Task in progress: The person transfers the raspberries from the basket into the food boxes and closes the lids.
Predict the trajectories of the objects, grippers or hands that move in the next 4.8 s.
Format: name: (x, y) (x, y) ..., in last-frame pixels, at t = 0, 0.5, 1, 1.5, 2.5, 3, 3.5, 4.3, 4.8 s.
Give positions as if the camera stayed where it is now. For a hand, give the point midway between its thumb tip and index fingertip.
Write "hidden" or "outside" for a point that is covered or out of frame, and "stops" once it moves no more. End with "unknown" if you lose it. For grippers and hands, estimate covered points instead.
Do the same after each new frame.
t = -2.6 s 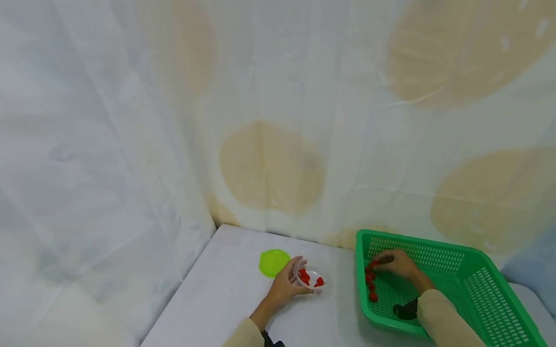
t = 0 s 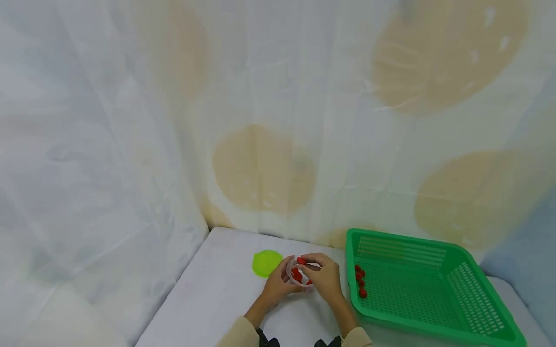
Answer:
red raspberry: (301, 260) (296, 269) (295, 271) (294, 270) (306, 280) stops
red raspberry: (357, 268) (357, 268) (357, 268) (357, 268) (357, 268) (357, 268) (357, 268) (359, 266) (360, 257)
right hand: (301, 262) (296, 270) (295, 272) (296, 270) (362, 249) (357, 262) (356, 265) (356, 264) (358, 255)

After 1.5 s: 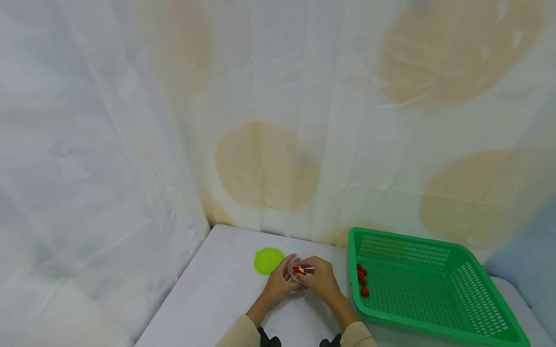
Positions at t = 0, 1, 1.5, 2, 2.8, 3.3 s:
red raspberry: (296, 269) (307, 278) stops
red raspberry: (359, 267) (359, 267) (359, 267) (359, 267) (361, 266) (362, 256)
right hand: (298, 268) (364, 248) (359, 261) (358, 264) (359, 263) (361, 254)

